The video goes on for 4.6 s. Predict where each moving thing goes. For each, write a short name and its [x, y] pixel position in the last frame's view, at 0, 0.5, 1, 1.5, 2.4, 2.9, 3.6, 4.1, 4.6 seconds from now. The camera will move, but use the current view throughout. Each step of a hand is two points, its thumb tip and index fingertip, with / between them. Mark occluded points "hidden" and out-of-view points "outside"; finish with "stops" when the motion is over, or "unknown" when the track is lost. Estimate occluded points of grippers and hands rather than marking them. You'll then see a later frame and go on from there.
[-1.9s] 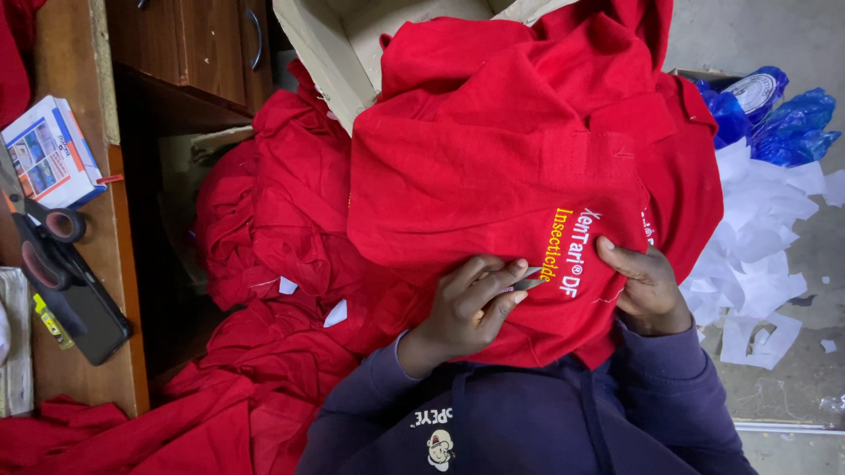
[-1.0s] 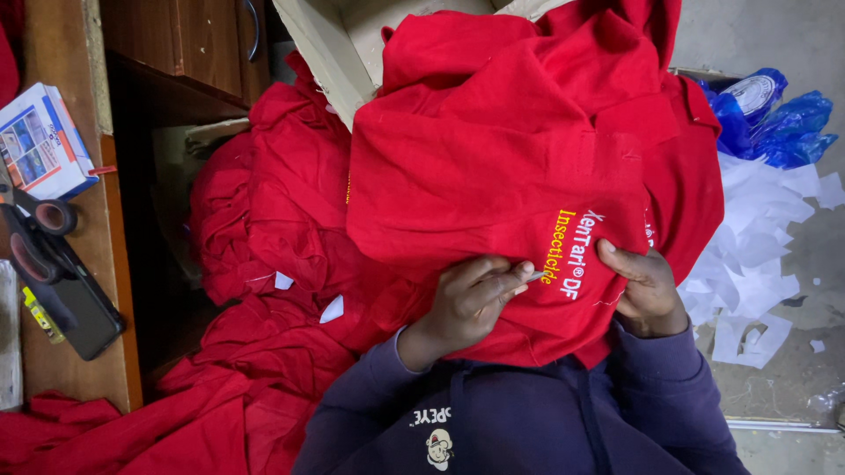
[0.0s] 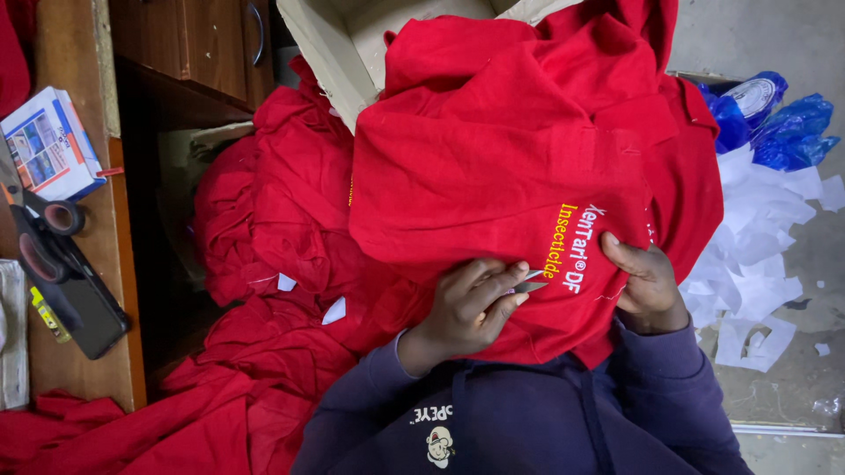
small thread snips: [524, 282] [525, 282] [524, 283] [529, 279] [531, 271] [539, 253] [540, 253] [539, 254] [533, 258]
left hand: [521, 293]/[527, 271] [522, 294]/[529, 270] [523, 294]/[529, 272] [523, 285]/[533, 271] [535, 286]/[541, 256] [541, 269]/[544, 243] [543, 265]/[550, 242] [544, 264]/[551, 240] [539, 269]/[548, 244]
right hand: [608, 236]/[583, 217] [610, 235]/[586, 218] [609, 236]/[587, 217] [608, 234]/[585, 216] [583, 266]/[587, 217] [582, 273]/[585, 223] [581, 276]/[579, 229] [586, 275]/[580, 226] [588, 272]/[582, 224]

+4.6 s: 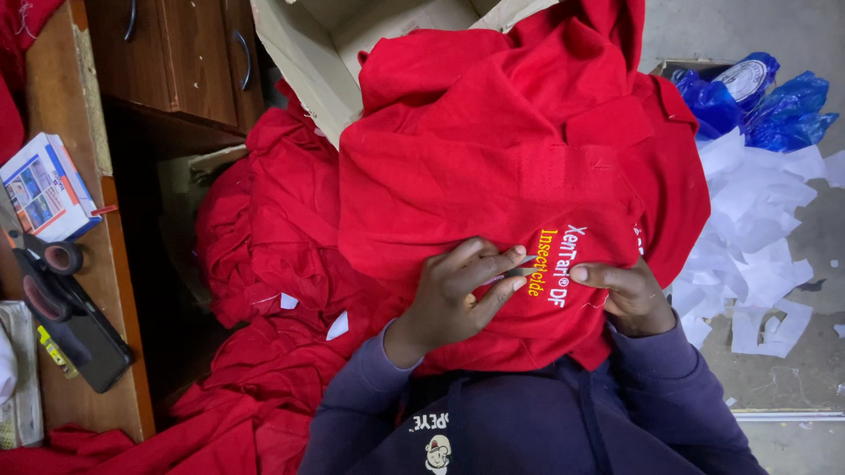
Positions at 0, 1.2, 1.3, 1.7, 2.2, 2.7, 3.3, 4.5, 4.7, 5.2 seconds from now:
small thread snips: [516, 268] [497, 248] [506, 240] [509, 243] [506, 245] [509, 246] [509, 245] [507, 247] [509, 247] [508, 254]
left hand: [523, 278]/[530, 252] [542, 274]/[556, 256] [540, 263]/[559, 247] [539, 264]/[554, 244] [534, 260]/[546, 249] [536, 263]/[546, 248] [536, 263]/[549, 246] stops
right hand: [578, 275]/[568, 228] [590, 243]/[591, 201] [600, 238]/[601, 198] [599, 242]/[595, 205] [584, 240]/[581, 205] stops

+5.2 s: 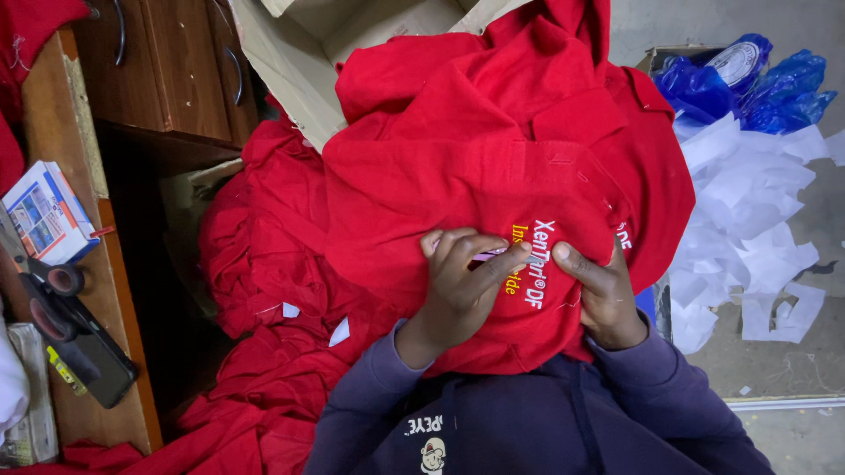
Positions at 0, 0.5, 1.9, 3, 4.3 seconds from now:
small thread snips: [486, 256] [530, 270] [525, 266] [526, 266] [519, 256]
left hand: [519, 261]/[530, 250] [533, 280]/[531, 255] [532, 274]/[536, 259] [530, 281]/[524, 257] [525, 266]/[521, 238]
right hand: [560, 243]/[556, 202] [574, 242]/[564, 203] [573, 239]/[565, 204] [570, 247]/[566, 209] [570, 255]/[568, 215]

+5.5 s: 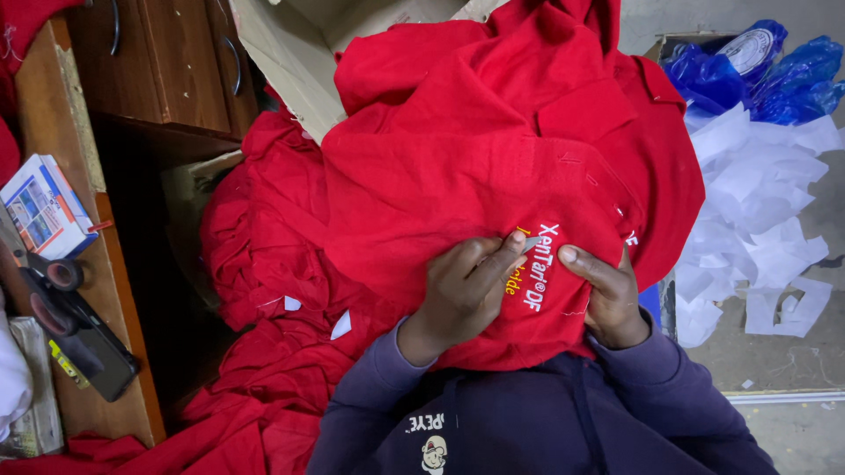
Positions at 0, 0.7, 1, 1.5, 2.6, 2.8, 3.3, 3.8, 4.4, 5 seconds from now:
small thread snips: [524, 247] [523, 247] [519, 242] hidden hidden hidden hidden hidden [134, 339] [421, 397]
red embroidered polo shirt: [507, 190] [508, 191] [508, 190] [498, 200] [422, 215] [418, 211] [488, 71] stops
red embroidered polo shirt: [287, 203] [287, 203] [287, 203] [287, 203] [287, 203] [287, 203] [281, 213] [293, 212] [218, 252] [318, 301]
left hand: [519, 258]/[524, 239] [519, 255]/[525, 242] [517, 253]/[521, 238] [538, 413]/[574, 415] [369, 207]/[385, 173] [365, 193]/[378, 166] [331, 210]/[326, 223] [354, 235]/[351, 220] [157, 288]/[169, 309] [432, 391]/[449, 341]
right hand: [574, 256]/[571, 218] [578, 254]/[574, 219] [579, 253]/[575, 218] [590, 229]/[577, 194] [452, 231]/[453, 165] [462, 192]/[473, 130] [459, 191]/[466, 131] [472, 194]/[469, 145] [466, 211]/[468, 206] [403, 233]/[410, 207]

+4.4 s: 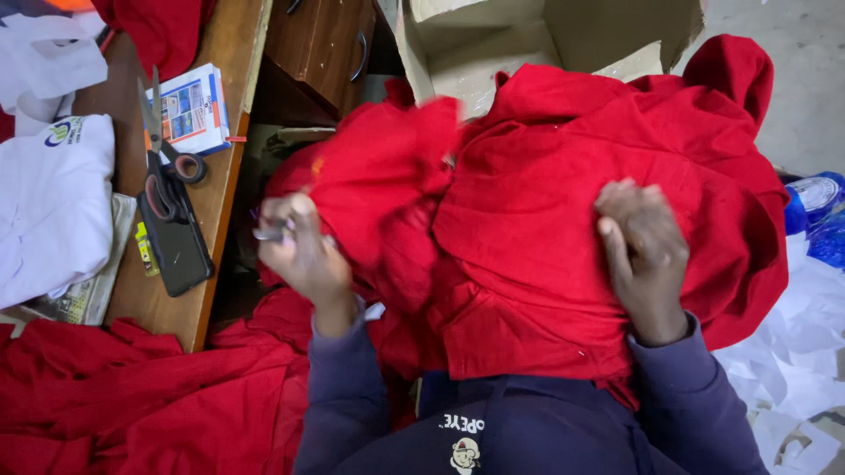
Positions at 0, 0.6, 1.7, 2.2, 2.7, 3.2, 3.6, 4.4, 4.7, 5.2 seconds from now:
small thread snips: [273, 234] [528, 360] [603, 258] [607, 255] [610, 255] [609, 256] [609, 256] [610, 278] stops
red embroidered polo shirt: [376, 185] [512, 232] [590, 209] [585, 209] [583, 210] [585, 209] [578, 212] [594, 208] [602, 205] [604, 201]
left hand: [308, 198]/[309, 220] [544, 355]/[564, 319] [601, 273]/[613, 240] [599, 266]/[613, 233] [604, 266]/[618, 233] [606, 268]/[618, 235] [600, 262]/[618, 243] [607, 286]/[618, 255] [607, 294]/[616, 263] [610, 293]/[619, 260]
right hand: [595, 222]/[594, 219] [556, 216]/[564, 198] [634, 259]/[670, 216] [630, 263]/[665, 218] [627, 268]/[664, 223] [626, 267]/[661, 222] [620, 270]/[653, 227] [634, 261]/[663, 220] [638, 259]/[665, 216] [642, 255]/[667, 211]

